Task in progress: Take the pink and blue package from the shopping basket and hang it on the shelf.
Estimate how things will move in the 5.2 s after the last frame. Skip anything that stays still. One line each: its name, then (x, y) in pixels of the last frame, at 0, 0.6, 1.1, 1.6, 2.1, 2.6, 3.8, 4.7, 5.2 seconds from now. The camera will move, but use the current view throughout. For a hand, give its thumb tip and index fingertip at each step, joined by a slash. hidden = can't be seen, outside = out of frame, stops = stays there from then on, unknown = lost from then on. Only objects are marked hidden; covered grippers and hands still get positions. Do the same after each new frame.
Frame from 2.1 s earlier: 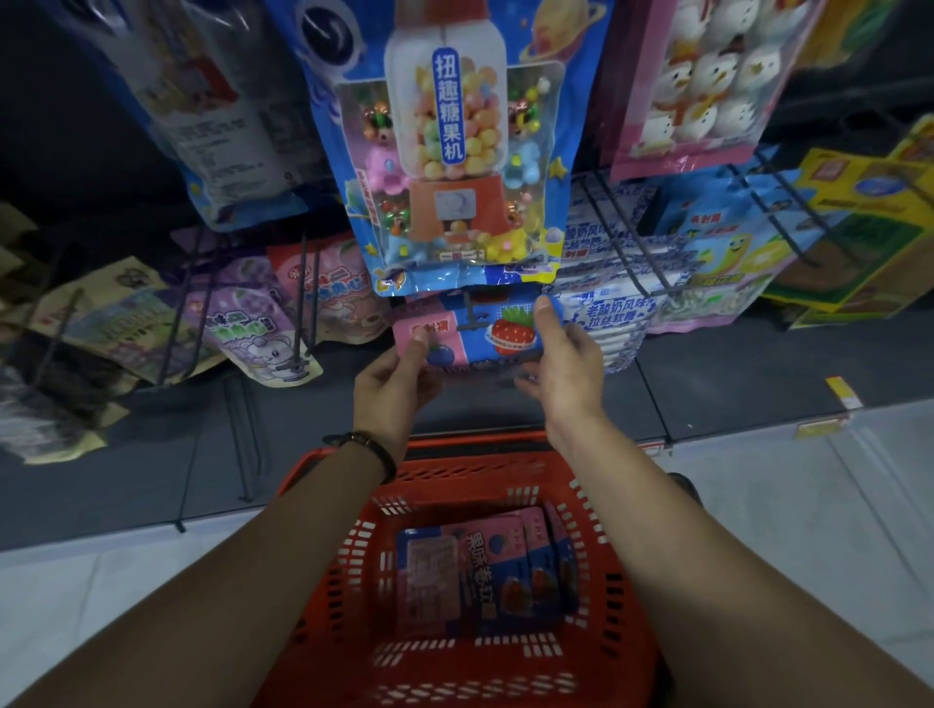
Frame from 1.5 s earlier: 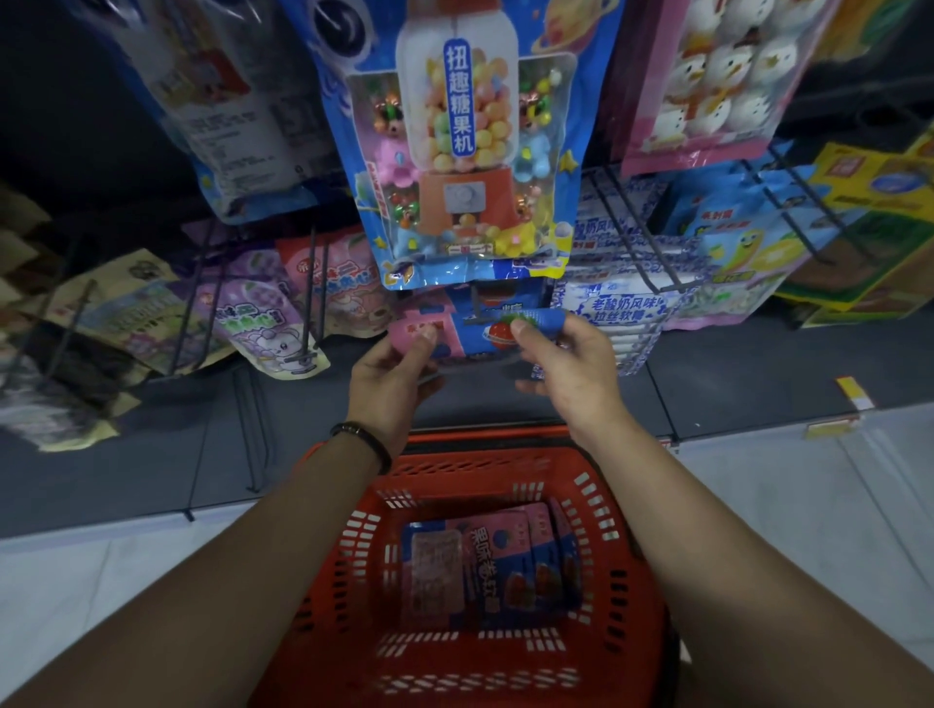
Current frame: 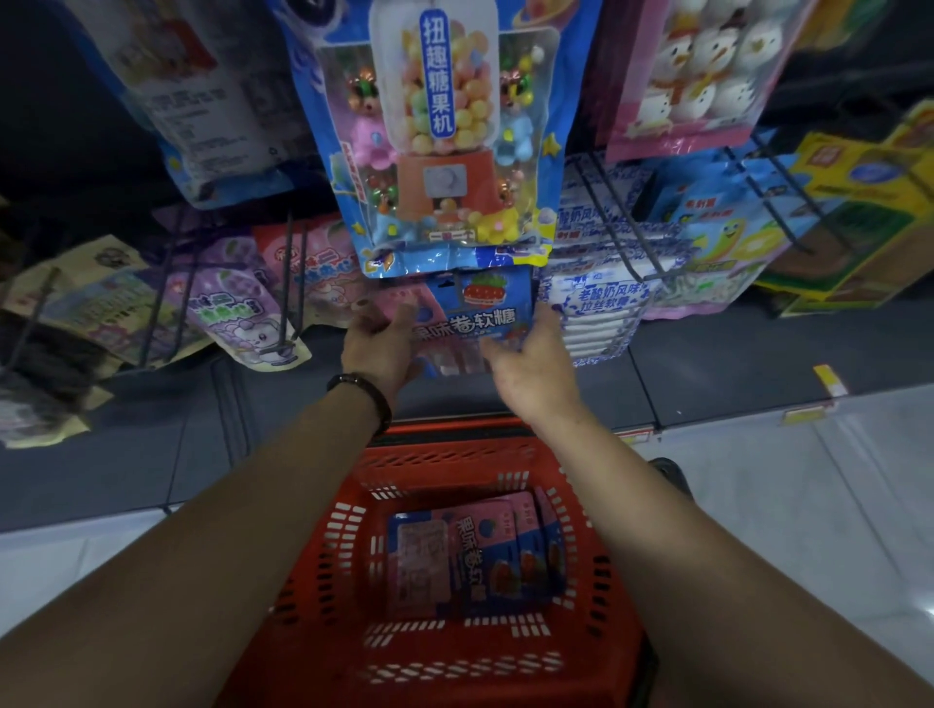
pink and blue candy package: (460, 324) (440, 326) (440, 326) (440, 326) (440, 326) (440, 326) (440, 326) (440, 326) hidden
pink and blue candy package: (455, 558) (431, 577) (431, 549) (422, 546) (423, 565) (370, 684) outside (443, 418) (457, 340)
left hand: (414, 293)/(405, 316) (402, 557)/(392, 551) (396, 522)/(381, 526) (414, 501)/(404, 499) (404, 559)/(403, 512) (355, 591)/(360, 555) (206, 677)/(251, 623) (377, 412)/(386, 407) (445, 331)/(449, 354)
right hand: (486, 340)/(508, 318) (446, 554)/(459, 552) (467, 579)/(492, 529) (467, 547)/(471, 556) (454, 531)/(436, 517) (475, 621)/(471, 557) (518, 533)/(493, 482) (523, 394)/(520, 391) (506, 318)/(512, 336)

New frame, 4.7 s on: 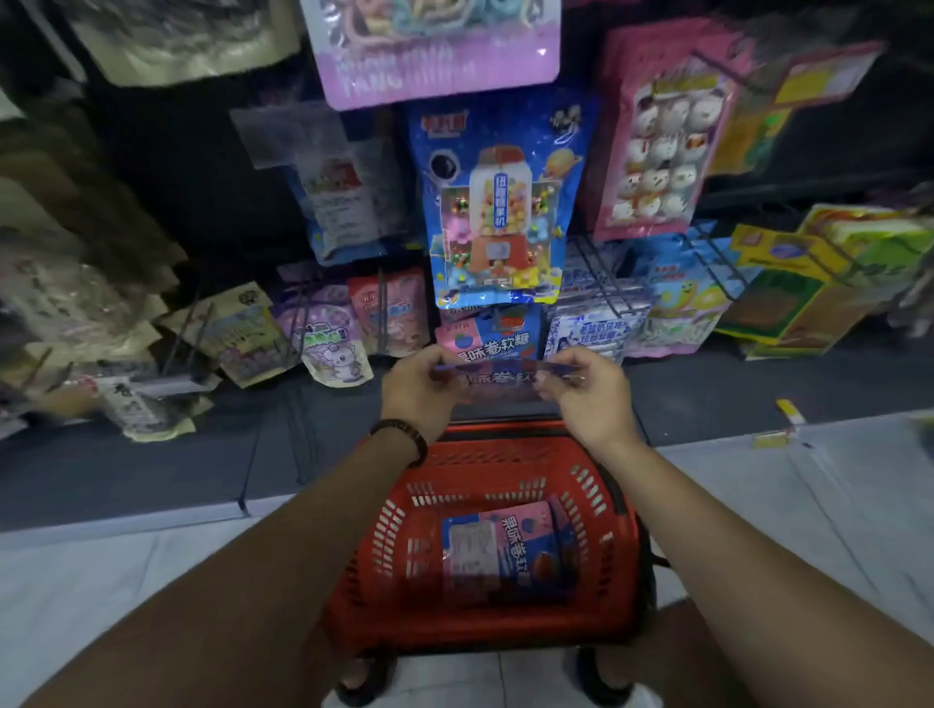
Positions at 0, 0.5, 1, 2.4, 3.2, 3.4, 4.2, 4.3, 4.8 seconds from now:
pink and blue candy package: (496, 380) (499, 346) (500, 350) (484, 341) stops
pink and blue candy package: (502, 550) (502, 550) (502, 550) (497, 546) (480, 510) (485, 488) (459, 442) (458, 448) (435, 418)
left hand: (445, 391)/(454, 384) (488, 344)/(489, 362) (475, 315)/(469, 329) (489, 486)/(482, 491) (451, 487)/(431, 483) (447, 483)/(454, 451) (434, 427)/(424, 421) (430, 434)/(419, 430) (467, 441)/(445, 411)
right hand: (541, 383)/(540, 374) (529, 334)/(531, 353) (529, 317)/(526, 343) (539, 547)/(533, 547) (483, 498)/(478, 497) (473, 458)/(466, 460) (489, 433)/(481, 420) (485, 436)/(477, 424) (444, 464)/(428, 441)

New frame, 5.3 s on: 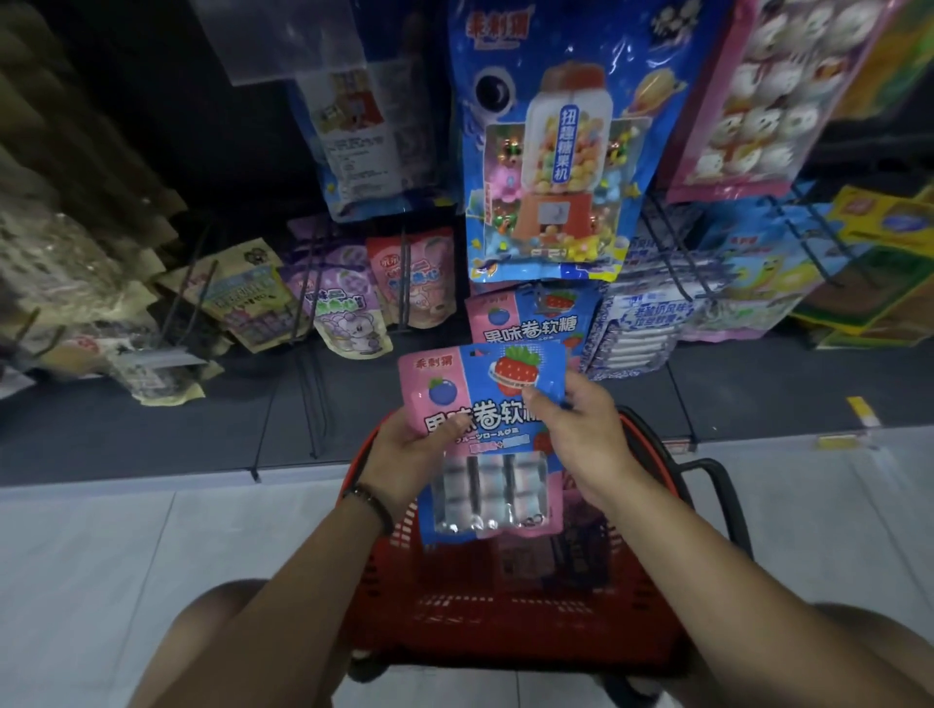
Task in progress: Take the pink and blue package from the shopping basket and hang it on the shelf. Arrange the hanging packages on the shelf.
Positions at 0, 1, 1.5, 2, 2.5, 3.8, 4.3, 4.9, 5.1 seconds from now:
pink and blue candy package: (487, 441) (555, 339) (545, 333) (554, 335) (549, 336) (531, 335) stops
pink and blue candy package: (552, 559) (552, 559) (552, 559) (552, 559) (552, 559) (535, 523) (527, 529) (515, 511) (507, 504)
left hand: (463, 421)/(464, 404) (501, 335)/(512, 336) (496, 311)/(503, 317) (499, 308)/(504, 316) (498, 303)/(482, 323) (512, 497)/(504, 495) (506, 490)/(498, 487) (503, 533)/(502, 487) (498, 511)/(481, 492)
right hand: (525, 393)/(520, 376) (588, 324)/(587, 322) (583, 319)/(586, 299) (590, 323)/(600, 301) (571, 335)/(583, 308) (556, 516)/(558, 505) (547, 528)/(557, 510) (535, 490)/(522, 483) (525, 455)/(525, 425)

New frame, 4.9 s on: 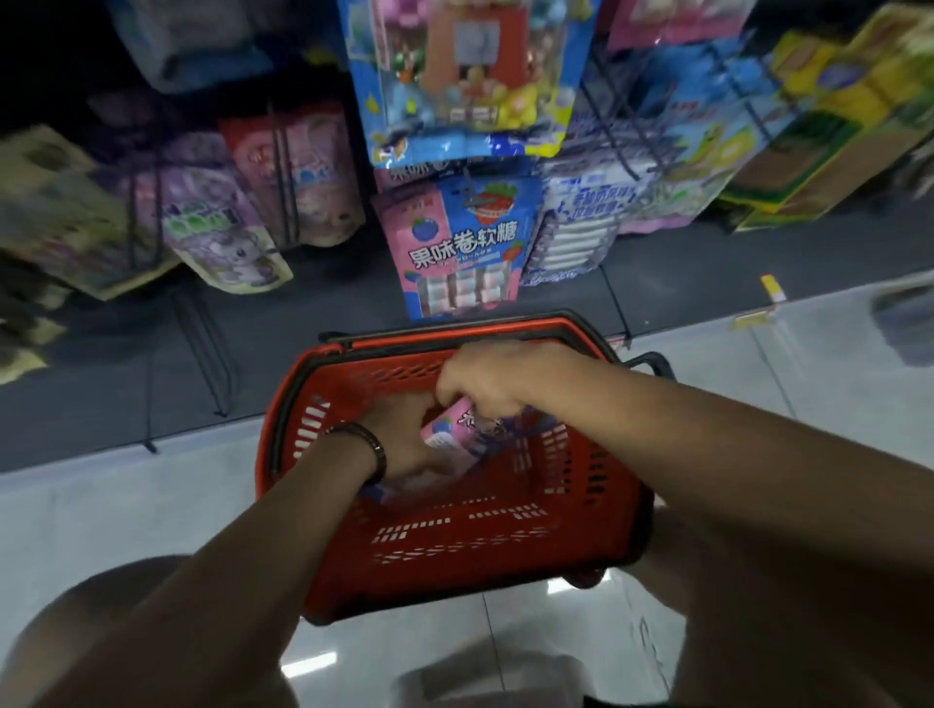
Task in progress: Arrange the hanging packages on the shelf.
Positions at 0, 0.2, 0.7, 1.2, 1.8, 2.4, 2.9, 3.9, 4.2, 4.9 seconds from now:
pink and blue candy package: (464, 441) (457, 439) (448, 421) (413, 428) (465, 430) (497, 279) (480, 249) (468, 249) (464, 236) (455, 208)
left hand: (454, 466)/(447, 417) (447, 446)/(424, 429) (430, 457)/(417, 418) (485, 465)/(441, 410) (412, 416)/(411, 392) (432, 289)/(443, 274) (432, 244)/(436, 249) (431, 215)/(388, 251) (464, 298)/(454, 222) (464, 245)/(429, 176)
right hand: (483, 416)/(468, 410) (470, 382)/(467, 348) (489, 444)/(477, 426) (451, 467)/(435, 446) (509, 380)/(506, 350) (538, 259)/(555, 256) (524, 243)/(533, 242) (492, 264)/(523, 220) (484, 303)/(488, 213) (476, 240)/(482, 172)

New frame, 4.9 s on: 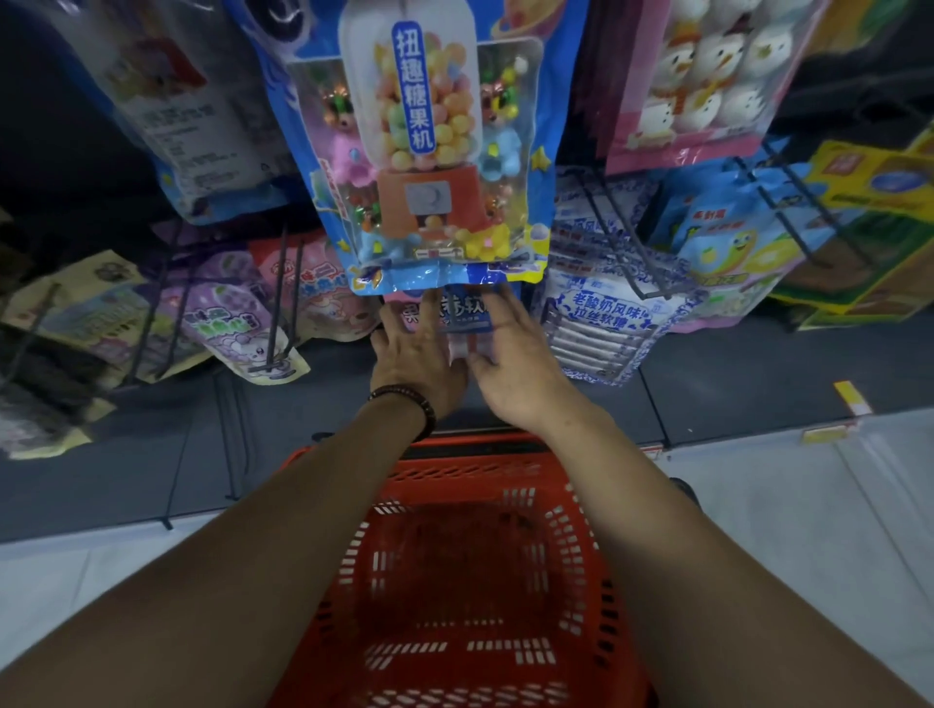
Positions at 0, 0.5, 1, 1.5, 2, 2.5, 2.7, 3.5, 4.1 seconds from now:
white and blue yogurt candy packages: (610, 314) (621, 301) (619, 251) (629, 248) (624, 318) stops
blue gumball machine candy package: (416, 102) (416, 102) (416, 102) (416, 102) (416, 102) (415, 85) (425, 99) (435, 105) (337, 1)
left hand: (462, 354)/(430, 285) (581, 415)/(583, 358) (600, 357)/(587, 268) (591, 361)/(584, 275) (556, 422)/(577, 361) (386, 224)/outside (390, 203)/outside (386, 124)/outside (192, 261)/outside
right hand: (470, 352)/(479, 283) (604, 351)/(628, 318) (595, 295)/(599, 255) (603, 322)/(598, 296) (611, 358)/(601, 299) (496, 234)/outside (482, 226)/outside (479, 107)/outside (466, 136)/outside

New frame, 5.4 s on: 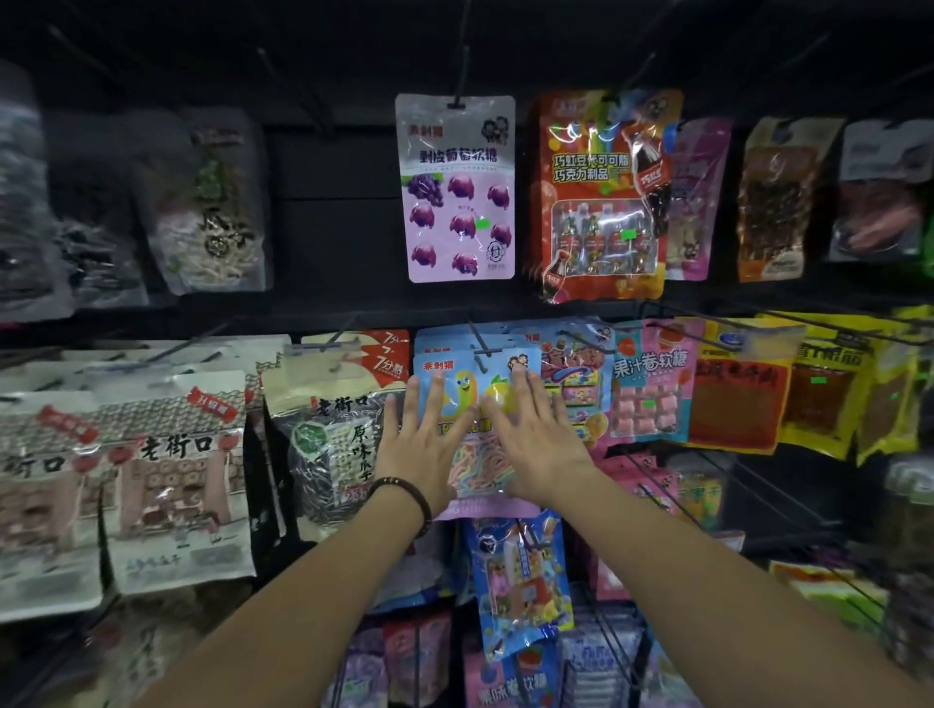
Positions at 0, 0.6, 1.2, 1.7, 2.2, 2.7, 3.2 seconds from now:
cream bag of black sunflower seeds: (336, 445) (342, 439) (352, 436) (353, 430) (344, 416) (341, 433) (341, 433)
left hand: (461, 484)/(473, 392) (402, 508)/(399, 459) (335, 480)/(332, 400) (336, 469)/(338, 389) (264, 525)/(268, 477) (199, 533)/(161, 413) (185, 524)/(182, 391)
right hand: (516, 479)/(491, 389) (446, 490)/(425, 423) (369, 479)/(350, 392) (380, 463)/(358, 383) (297, 497)/(288, 445) (211, 518)/(182, 415) (206, 516)/(200, 403)

